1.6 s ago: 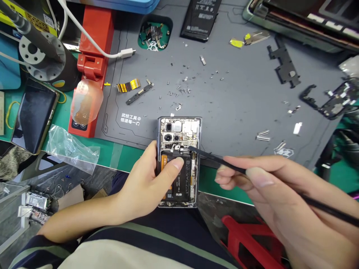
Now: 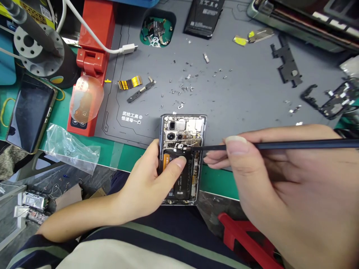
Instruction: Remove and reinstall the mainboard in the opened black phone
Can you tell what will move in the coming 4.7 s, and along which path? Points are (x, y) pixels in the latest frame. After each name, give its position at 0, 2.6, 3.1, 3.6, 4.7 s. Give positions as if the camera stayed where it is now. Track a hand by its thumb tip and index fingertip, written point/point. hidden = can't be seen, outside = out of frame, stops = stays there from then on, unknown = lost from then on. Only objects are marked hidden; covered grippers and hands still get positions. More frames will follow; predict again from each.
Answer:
opened black phone: (182, 160) (180, 168) (179, 162) (174, 158) (171, 159)
black plastic spudger: (275, 145) hidden hidden hidden (184, 201)
phone mainboard: (185, 132) (186, 140) (183, 135) (176, 132) (168, 132)
left hand: (184, 156)/(182, 145) (182, 163)/(176, 164) (173, 146)/(186, 149) (159, 146)/(180, 143) (159, 152)/(172, 158)

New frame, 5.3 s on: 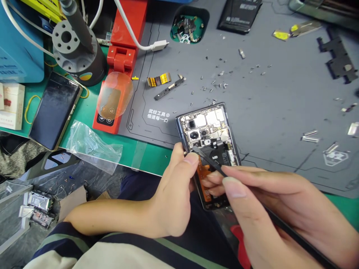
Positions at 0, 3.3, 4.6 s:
opened black phone: (210, 157) (214, 172) (217, 171)
black plastic spudger: (255, 202) (280, 137) (293, 148)
phone mainboard: (206, 126) (220, 138) (222, 135)
left hand: (193, 148)/(207, 155) (223, 160)/(212, 160) (234, 162)/(214, 151)
right hand: (213, 185)/(227, 173) (245, 147)/(242, 149) (266, 158)/(251, 144)

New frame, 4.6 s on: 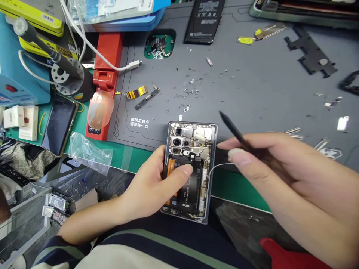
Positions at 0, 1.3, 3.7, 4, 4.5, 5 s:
black plastic spudger: (250, 150) (234, 157) (331, 146) (331, 130) (318, 126) (311, 125)
left hand: (198, 163)/(191, 154) (187, 163)/(188, 159) (192, 162)/(190, 156) (192, 161)/(191, 158) (192, 160)/(194, 153) (193, 163)/(193, 156)
right hand: (227, 159)/(219, 146) (193, 155)/(200, 154) (299, 131)/(273, 144) (274, 119)/(256, 129) (264, 117)/(244, 130) (268, 119)/(242, 133)

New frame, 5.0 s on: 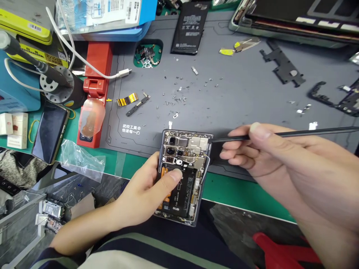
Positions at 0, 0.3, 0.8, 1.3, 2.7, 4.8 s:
black plastic spudger: (283, 134) (282, 134) (280, 135) (282, 134) (282, 176) hidden
right hand: (247, 129)/(227, 140) (249, 130)/(230, 140) (252, 124)/(231, 136) (248, 123)/(228, 138) (224, 177)/(203, 163) unknown

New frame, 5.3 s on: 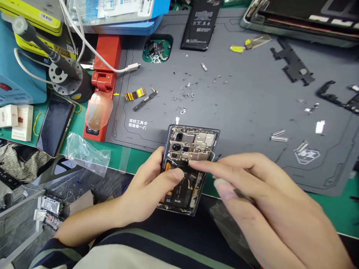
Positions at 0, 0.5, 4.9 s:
black plastic spudger: hidden (255, 182) (258, 124)

